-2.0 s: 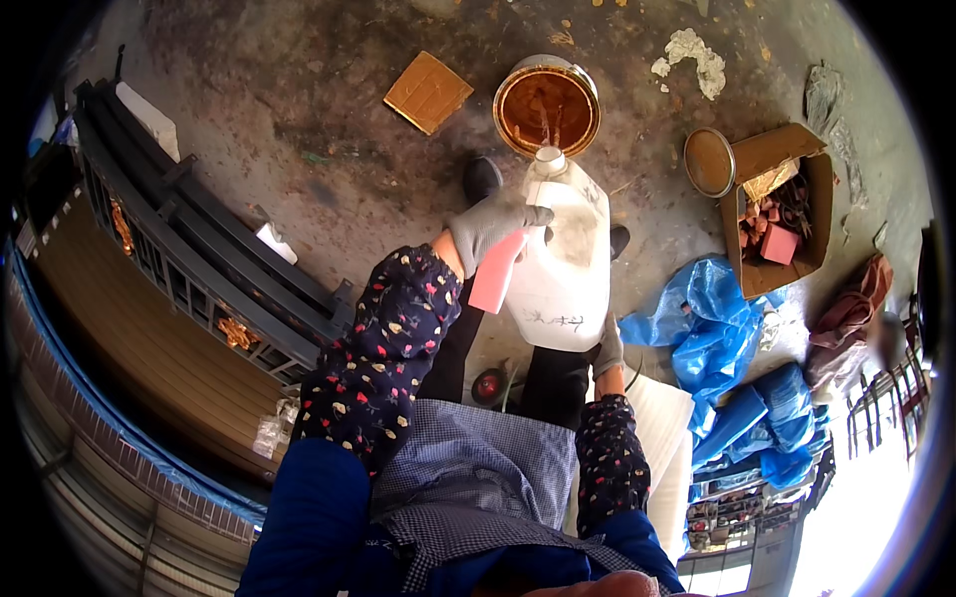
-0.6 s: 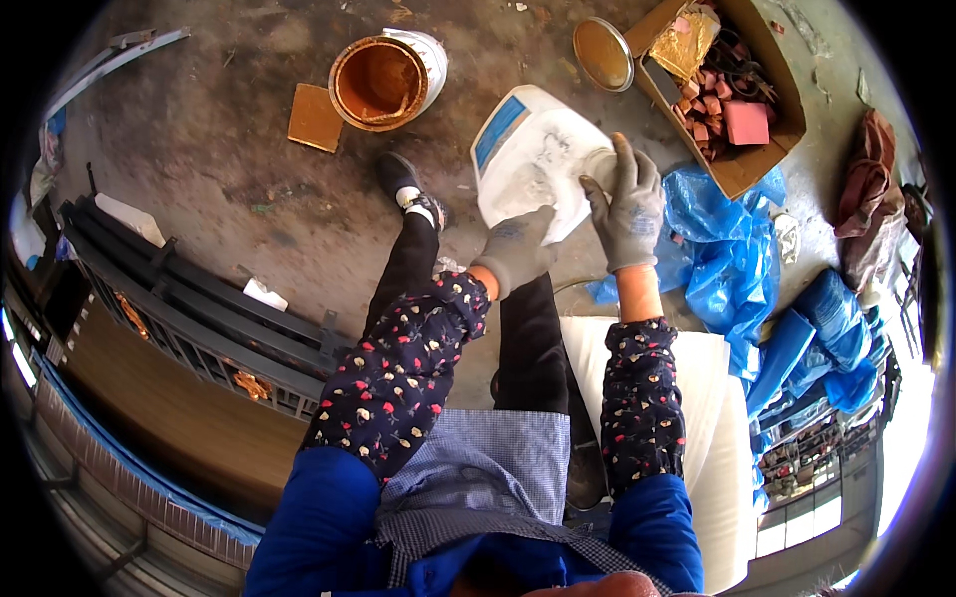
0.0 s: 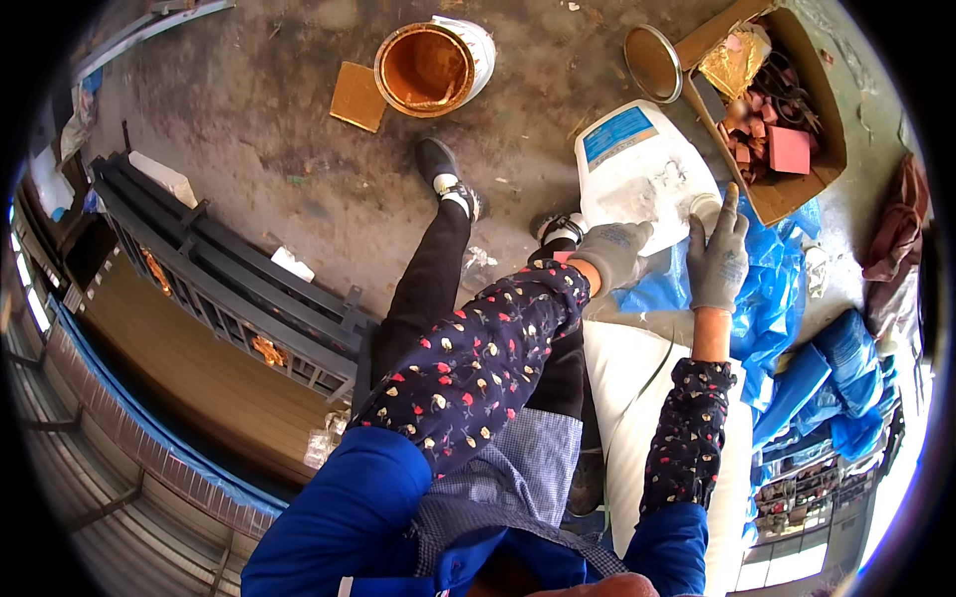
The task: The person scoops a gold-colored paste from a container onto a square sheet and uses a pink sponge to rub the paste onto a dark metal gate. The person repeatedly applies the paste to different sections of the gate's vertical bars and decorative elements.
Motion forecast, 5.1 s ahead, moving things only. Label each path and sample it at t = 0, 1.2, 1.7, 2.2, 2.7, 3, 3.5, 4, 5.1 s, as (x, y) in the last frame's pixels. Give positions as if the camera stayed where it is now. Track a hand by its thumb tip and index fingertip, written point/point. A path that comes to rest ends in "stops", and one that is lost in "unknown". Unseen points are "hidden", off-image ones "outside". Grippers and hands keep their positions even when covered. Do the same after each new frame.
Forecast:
white plastic jug with blue label: (642, 176) (651, 191) (651, 192) (651, 184) (652, 183) (660, 188) (491, 133) stops
gold-coated square cardboard sheet: (358, 96) (358, 96) (358, 96) (358, 96) (358, 96) (358, 96) (375, 92) (375, 79) (357, 72)
pink sponge block: hidden hidden hidden (222, 410) (261, 226) (297, 145) (326, 115) hidden (348, 121)
gold-coated hooked stirring stick: hidden hidden hidden hidden (442, 77) (442, 77) (442, 77) (447, 100) hidden
left hand: (642, 262)/(643, 231) (376, 446)/(352, 427) (368, 496)/(358, 499) (261, 416)/(265, 417) (250, 184)/(249, 183) (326, 118)/(321, 109) (377, 110)/(363, 84) (376, 90)/(377, 82) (362, 83)/(367, 84)
right hand: (697, 217)/(731, 187) (698, 192)/(712, 214) (694, 177)/(702, 200) (727, 207)/(744, 226) (745, 219)/(754, 239) (758, 235)/(779, 255) (556, 139)/(559, 129) (475, 83)/(494, 77) (478, 85)/(487, 82)

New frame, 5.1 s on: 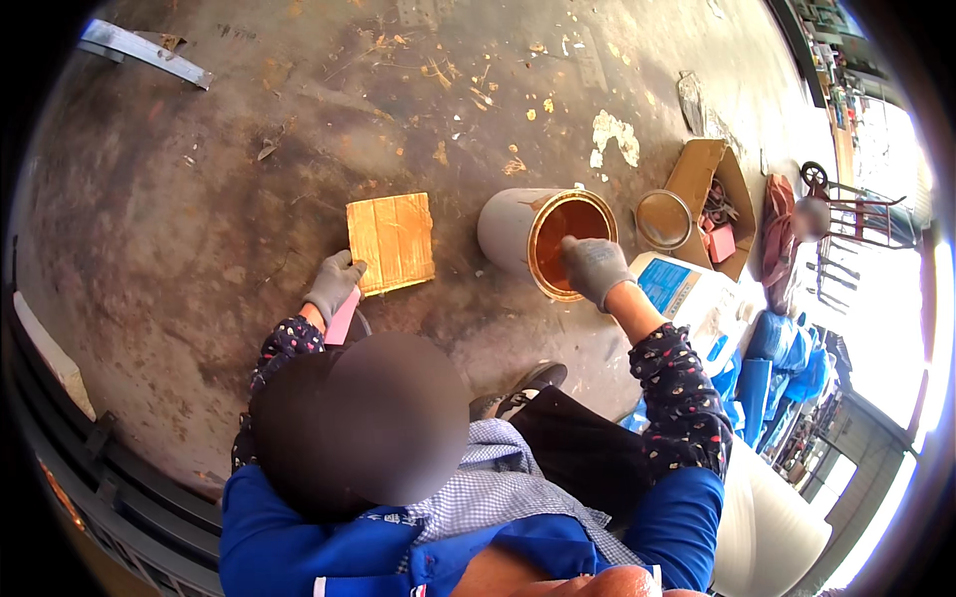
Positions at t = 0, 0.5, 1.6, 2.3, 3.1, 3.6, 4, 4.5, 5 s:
right hand: (566, 261)/(573, 257) (551, 241)/(550, 236) (573, 231)/(576, 227) (557, 258)/(565, 259) (574, 234)/(579, 228) (558, 238)/(558, 234) (570, 235)/(577, 232) (565, 241)/(564, 235) (552, 243)/(558, 241)

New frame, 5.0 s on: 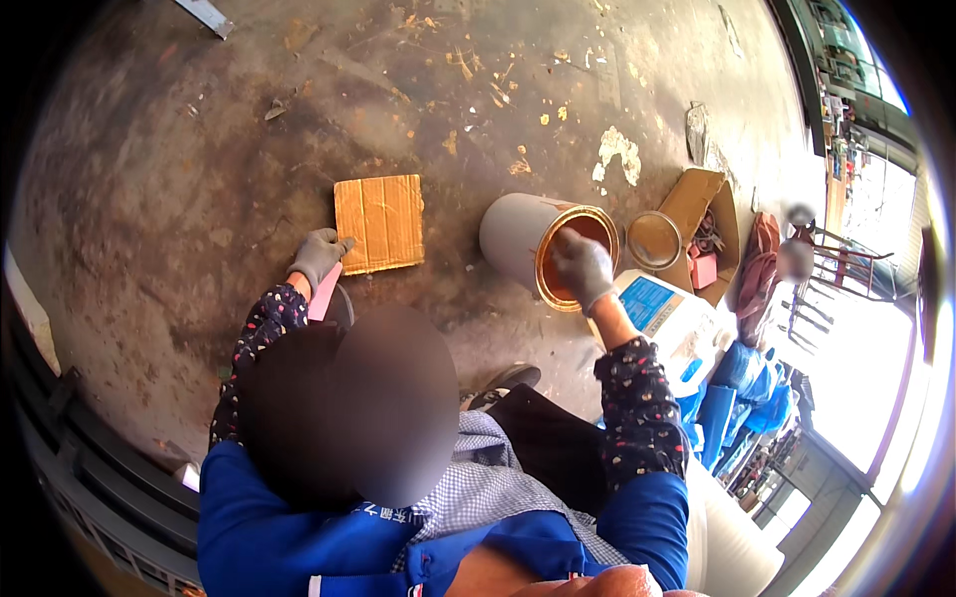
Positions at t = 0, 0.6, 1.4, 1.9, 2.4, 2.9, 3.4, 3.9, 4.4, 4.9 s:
gold-coated square cardboard sheet: (379, 224) (379, 223) (375, 224) (378, 224) (383, 223) (443, 214) (477, 235) (503, 243) (507, 253) (506, 253)
pink sponge block: (324, 293) (322, 292) (319, 290) (322, 292) (323, 293) (353, 283) (371, 292) (389, 293) (398, 302) (400, 301)
gold-coated hooked stirring stick: hidden hidden (542, 281) (555, 272) (569, 262) (584, 252) (592, 279) (665, 332) (616, 318) (612, 318)
left hand: (352, 239)/(345, 248) (350, 240)/(344, 248) (346, 239)/(339, 251) (350, 240)/(341, 250) (354, 244)/(355, 242) (400, 237)/(403, 224) (432, 255)/(434, 238) (457, 256)/(458, 251) (462, 269)/(465, 264) (460, 268)/(465, 265)
right hand: (552, 253)/(558, 253) (561, 243)/(565, 239) (555, 279)/(548, 269) (564, 254)/(569, 250) (566, 267)/(565, 256) (582, 264)/(588, 260) (611, 306)/(608, 294) (709, 396)/(689, 378) (671, 375)/(652, 357) (665, 376)/(647, 360)

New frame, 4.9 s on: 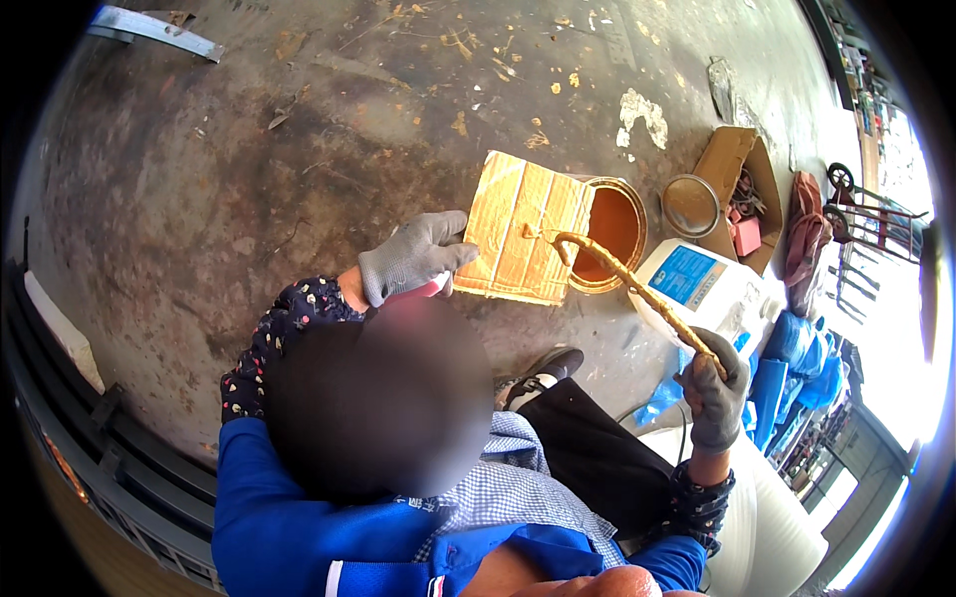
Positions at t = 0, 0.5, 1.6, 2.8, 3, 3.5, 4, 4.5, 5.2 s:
gold-coated hooked stirring stick: (642, 291) (680, 279) (663, 280) (653, 276) (671, 264) (672, 269) (674, 273) (638, 272) (678, 271)
right hand: (703, 355)/(685, 337) (715, 330)/(701, 318) (729, 333)/(703, 322) (725, 340)/(697, 321) (735, 325)/(708, 313) (584, 232)/(593, 232) (733, 321)/(708, 313) (715, 324)/(688, 311) (728, 320)/(709, 311)

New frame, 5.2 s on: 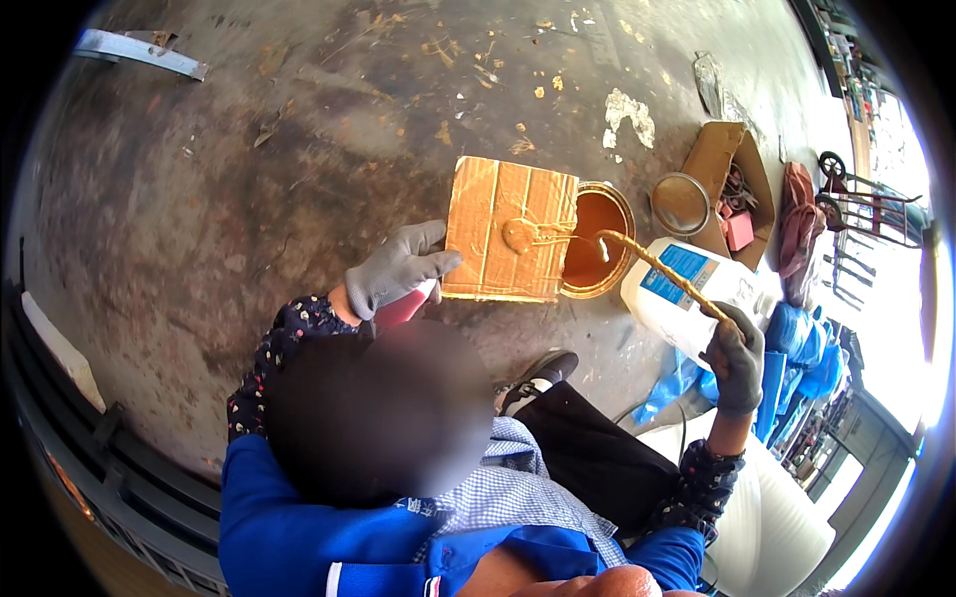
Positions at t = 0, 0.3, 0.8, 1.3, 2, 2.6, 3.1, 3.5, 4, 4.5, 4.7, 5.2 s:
gold-coated square cardboard sheet: (511, 230) (504, 223) (484, 175) (898, 418) hidden hidden hidden hidden hidden hidden hidden hidden
gold-coated hooked stirring stick: (668, 273) (587, 255) (619, 241) hidden hidden hidden hidden hidden hidden hidden hidden hidden
left hand: (464, 257)/(471, 244) (454, 253)/(462, 235) (431, 228)/(431, 211) unknown
right hand: (722, 319)/(702, 311) (614, 293)/(608, 265) (554, 412)/(551, 390) (502, 451)/(500, 446) unknown

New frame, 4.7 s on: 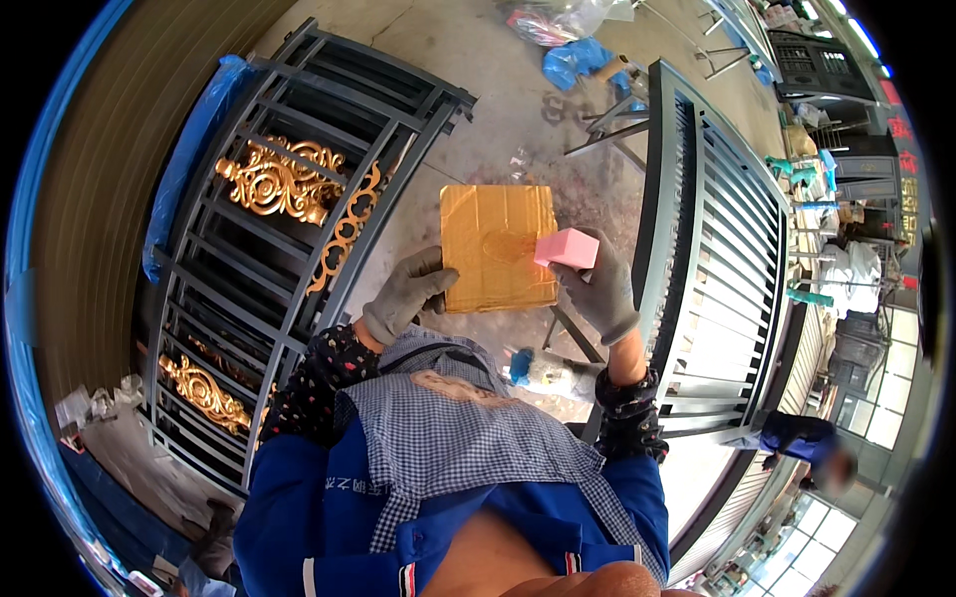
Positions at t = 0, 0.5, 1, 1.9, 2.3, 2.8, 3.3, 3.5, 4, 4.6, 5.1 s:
gold-coated square cardboard sheet: (499, 248) (515, 180) (593, 113) (649, 80) (638, 36) (628, 5) (657, 9) (671, 18) (688, 16) (706, 25) (720, 49)
pink sponge block: (566, 249) (571, 196) (643, 127) (704, 96) (669, 39) (662, 11) (680, 8) (694, 21) (700, 14) (722, 31) (726, 44)
left hand: (455, 270)/(464, 268) (476, 196)/(483, 198) (569, 119)/(566, 125) (630, 74)/(626, 83) (620, 28)/(616, 39) outside/(609, 7) outside/(644, 6) (661, 4)/(657, 12) (678, 1)/(677, 11) (697, 10)/(696, 22) (713, 33)/(711, 45)
right hand: (553, 264)/(568, 237) (560, 206)/(575, 183) (639, 134)/(641, 122) (701, 95)/(700, 94) (664, 43)/(672, 36) (656, 12)/(662, 7) (680, 13)/(686, 11) (690, 22)/(697, 22) (694, 10)/(704, 16) (716, 27)/(724, 33) (723, 42)/(731, 48)

